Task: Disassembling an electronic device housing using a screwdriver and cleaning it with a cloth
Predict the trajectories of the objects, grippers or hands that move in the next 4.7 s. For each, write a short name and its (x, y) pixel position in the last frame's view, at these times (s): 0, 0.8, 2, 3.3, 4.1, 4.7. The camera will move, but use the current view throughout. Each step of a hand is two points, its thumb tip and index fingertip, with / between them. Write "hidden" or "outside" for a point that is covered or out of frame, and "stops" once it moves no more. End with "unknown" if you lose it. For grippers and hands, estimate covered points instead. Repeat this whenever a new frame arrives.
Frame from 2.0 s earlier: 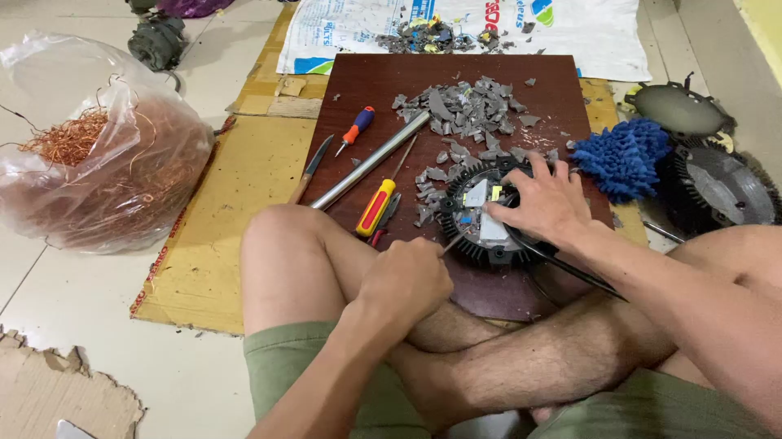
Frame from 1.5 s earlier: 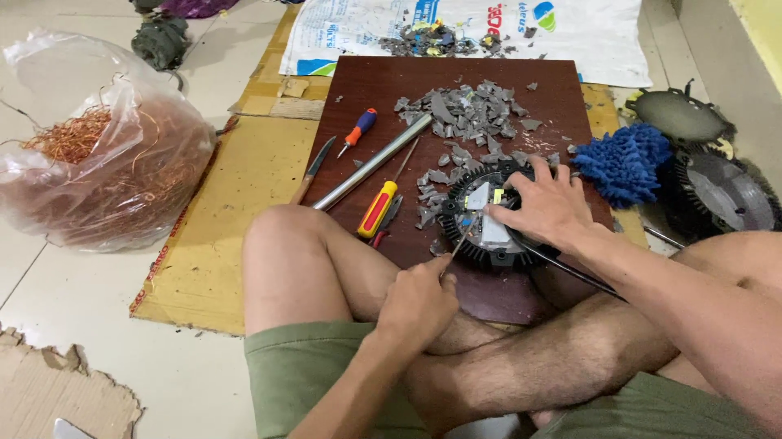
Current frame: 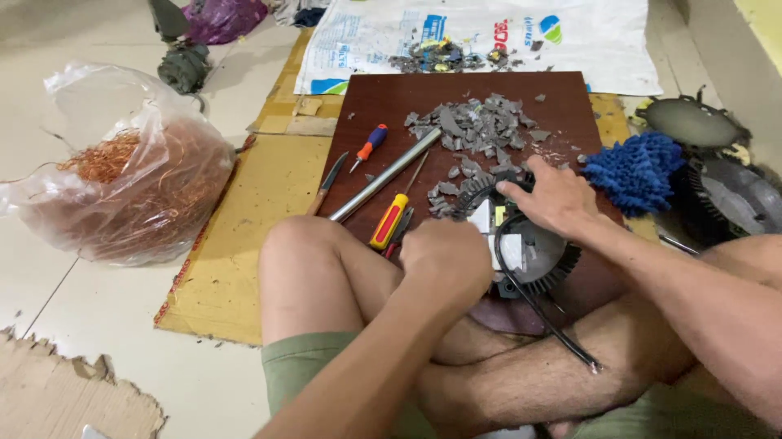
round black finned device housing with cable: (518, 237) (523, 225) (522, 241) (537, 230) (533, 256) (533, 252)
long screwdriver with dark blue handle: hidden (455, 274) (460, 281) hidden hidden (464, 259)
left hand: (468, 260)/(464, 261) (434, 296)/(451, 293) (436, 300)/(456, 296) (475, 246)/(477, 253) (504, 239)/(502, 249) (461, 267)/(467, 260)
right hand: (501, 180)/(525, 171) (513, 168)/(546, 162) (507, 182)/(543, 175) (538, 175)/(568, 173) (544, 198)/(560, 198) (552, 199)/(570, 202)

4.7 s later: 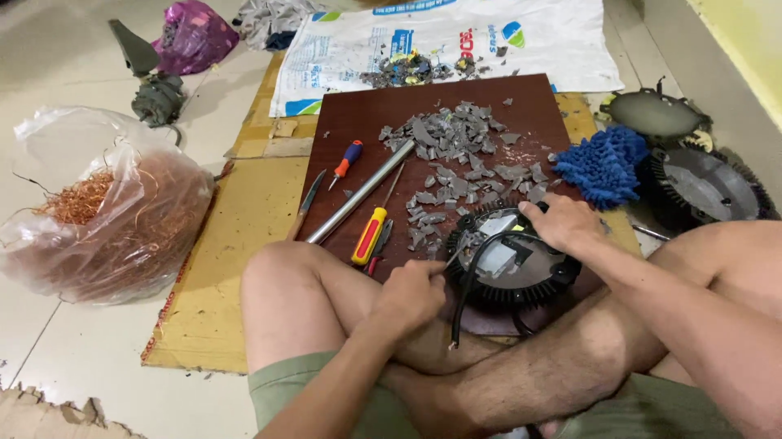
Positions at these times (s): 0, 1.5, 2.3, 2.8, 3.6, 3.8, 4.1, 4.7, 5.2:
round black finned device housing with cable: (512, 254) (514, 251) (508, 211) (469, 195) (502, 176) (543, 172) (601, 208) (594, 204) (594, 204)
long screwdriver with dark blue handle: (442, 268) (443, 238) (378, 264) (379, 263) (382, 259) (379, 261) (383, 258) stops
blue chenille cleaning cloth: (601, 165) (601, 165) (601, 165) (601, 165) (601, 165) (601, 165) (601, 165) (601, 165) (572, 139)
left hand: (440, 277)/(447, 268) (438, 245)/(453, 242) (376, 255)/(381, 243) (377, 255)/(382, 242) (379, 255)/(384, 244) (376, 256)/(385, 241) (378, 252)/(388, 240) (384, 252)/(392, 241) (383, 248)/(387, 241)
right hand: (523, 200)/(543, 201) (533, 204)/(553, 206) (528, 190)/(556, 174) (508, 185)/(525, 162) (527, 180)/(534, 145) (592, 150)/(607, 127) (637, 173)/(643, 161) (614, 109)/(638, 108) (596, 124)/(608, 117)

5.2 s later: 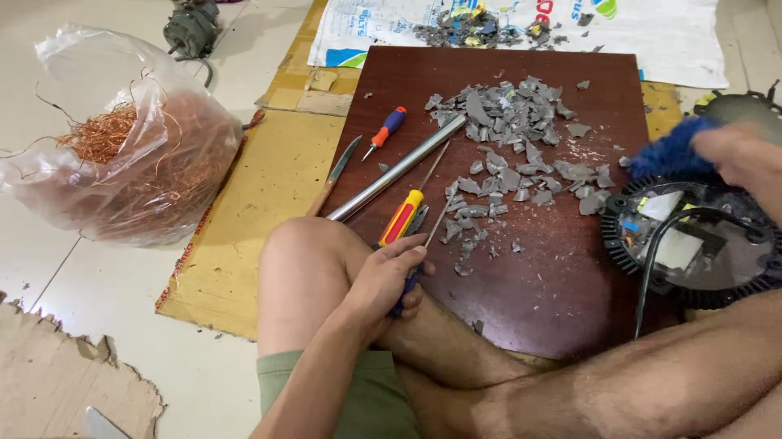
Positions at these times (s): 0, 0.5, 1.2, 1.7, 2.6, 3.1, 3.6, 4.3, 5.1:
long screwdriver with dark blue handle: (422, 254) (405, 254) (410, 253) (408, 250) (413, 252) (413, 250) (421, 250) (419, 250) (416, 246)
blue chenille cleaning cloth: (673, 151) (497, 328) (477, 139) (479, 153) (557, 209) (533, 122) (645, 149) (630, 163) (518, 184)
pile of gray broken fragments: (507, 132) (507, 132) (506, 112) (505, 114) (511, 104) (501, 94) (513, 91) stops
left hand: (423, 249)/(426, 238) (399, 247)/(410, 232) (407, 245)/(419, 243) (407, 242)/(409, 248) (413, 241)/(423, 243) (411, 239)/(413, 245) (419, 237)/(423, 243) (417, 238)/(419, 248) (415, 232)/(418, 242)
right hand: (698, 132)/(713, 125) (520, 325)/(501, 285) (501, 161)/(500, 135) (517, 179)/(479, 176) (489, 206)/(570, 222) (564, 141)/(564, 126) (609, 160)/(631, 151) (598, 172)/(612, 162) (492, 218)/(512, 188)

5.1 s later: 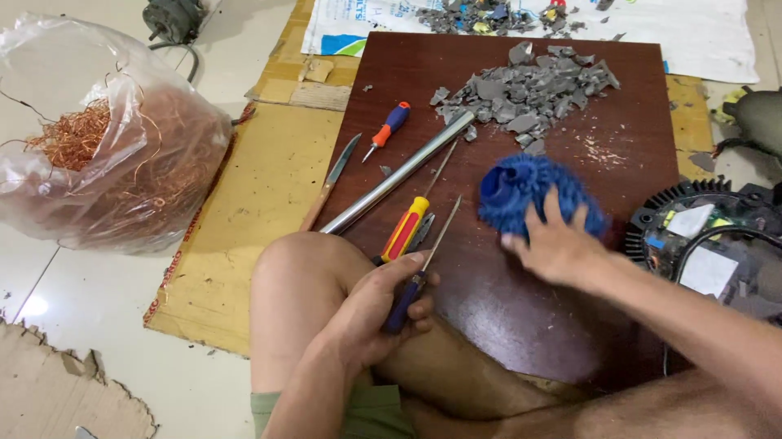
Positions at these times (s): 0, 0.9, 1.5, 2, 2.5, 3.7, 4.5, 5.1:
round black finned device housing with cable: (717, 256) (717, 256) (717, 256) (717, 256) (717, 256) (696, 301) (683, 276) (588, 296)
long screwdriver with dark blue handle: (424, 270) (425, 268) (430, 263) (424, 267) (422, 270) (413, 284) (412, 284) (427, 289)
blue chenille cleaning cloth: (535, 198) (638, 127) (578, 44) (483, 100) (621, 121) (696, 109) stops
pile of gray broken fragments: (529, 91) (529, 91) (511, 51) (522, 57) stops
left hand: (422, 254)/(426, 265) (423, 256)/(429, 260) (430, 258)/(432, 258) (425, 265)/(426, 257) (425, 267)/(423, 269) (420, 287)/(423, 275) (419, 287)/(418, 281) (434, 296)/(434, 262)
right hand: (504, 231)/(525, 196) (612, 160)/(636, 151) (577, 63)/(585, 48) (500, 137)/(491, 126) (667, 95)/(666, 118) (629, 230)/(619, 209) (724, 205)/(756, 237) (564, 242)/(626, 194)

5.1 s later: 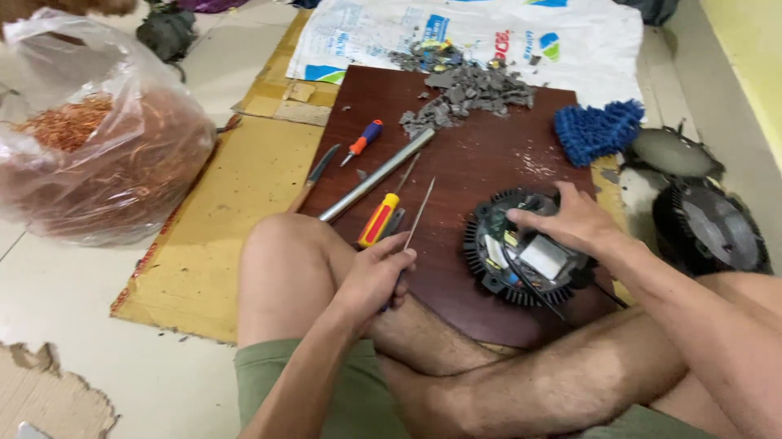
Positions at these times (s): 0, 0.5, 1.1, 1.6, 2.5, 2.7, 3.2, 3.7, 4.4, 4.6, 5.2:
long screwdriver with dark blue handle: (404, 250) (453, 296) (467, 294) (475, 238) hidden hidden (471, 311) (468, 311) (460, 317) (466, 320) (473, 295)
left hand: (411, 251)/(409, 232) (457, 303)/(458, 284) (471, 298)/(468, 284) (476, 259)/(479, 236) (468, 309)/(468, 302) (460, 303)/(466, 304) (478, 333)/(476, 288) (468, 343)/(473, 295) (468, 332)/(464, 305) (472, 347)/(470, 310) (460, 324)/(465, 321)
right hand: (511, 214)/(555, 184) (550, 207)/(565, 206) (556, 202)/(570, 201) (557, 205)/(571, 203) (560, 202)/(572, 207) (561, 202)/(572, 207) (532, 208)/(569, 181) (498, 252)/(499, 242) (490, 257)/(498, 214) (539, 212)/(570, 180) (555, 185)/(571, 193)

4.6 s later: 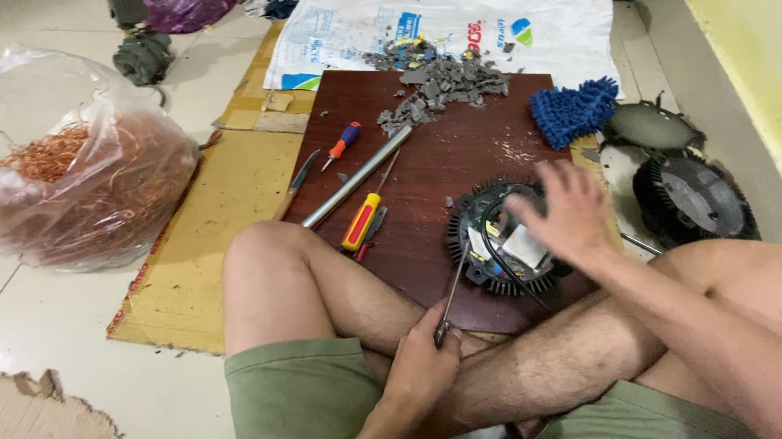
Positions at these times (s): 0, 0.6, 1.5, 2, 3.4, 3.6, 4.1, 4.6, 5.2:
long screwdriver with dark blue handle: (447, 310) (451, 284) (453, 270) hidden (464, 275) (461, 281) (440, 265) (448, 265) (456, 265)
left hand: (454, 336)/(452, 300) (439, 314)/(447, 311) (445, 294)/(446, 294) (464, 268)/(451, 270) (472, 305)/(465, 275) (460, 287)/(455, 270) (432, 274)/(444, 271) (459, 260)/(458, 265) (449, 302)/(455, 273)
right hand: (510, 197)/(540, 163) (524, 169)/(545, 176) (529, 181)/(543, 201) (523, 179)/(539, 188) (538, 177)/(553, 184) (535, 177)/(548, 202) (523, 179)/(544, 185) (519, 183)/(530, 192) (525, 179)/(540, 197)

